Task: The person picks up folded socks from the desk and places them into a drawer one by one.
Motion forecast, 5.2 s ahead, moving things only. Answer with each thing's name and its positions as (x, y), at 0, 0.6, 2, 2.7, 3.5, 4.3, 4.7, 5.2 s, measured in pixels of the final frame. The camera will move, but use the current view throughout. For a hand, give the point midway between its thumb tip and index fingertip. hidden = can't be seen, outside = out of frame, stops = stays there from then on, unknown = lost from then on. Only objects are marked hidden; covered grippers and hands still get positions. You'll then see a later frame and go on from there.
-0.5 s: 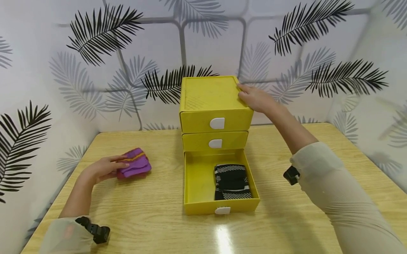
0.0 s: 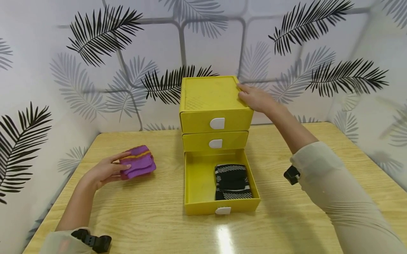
folded purple socks with orange stripes: (138, 162) (153, 160) (199, 175) (211, 178) (212, 178) (211, 179) (208, 181) (204, 182)
left hand: (138, 157) (152, 154) (195, 167) (210, 172) (207, 173) (206, 175) (202, 179) (228, 200)

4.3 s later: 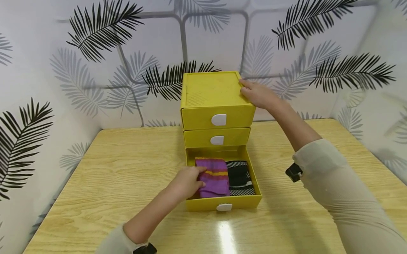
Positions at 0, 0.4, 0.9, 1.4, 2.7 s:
left hand: (208, 172) (203, 176) (230, 197) (231, 202) unknown

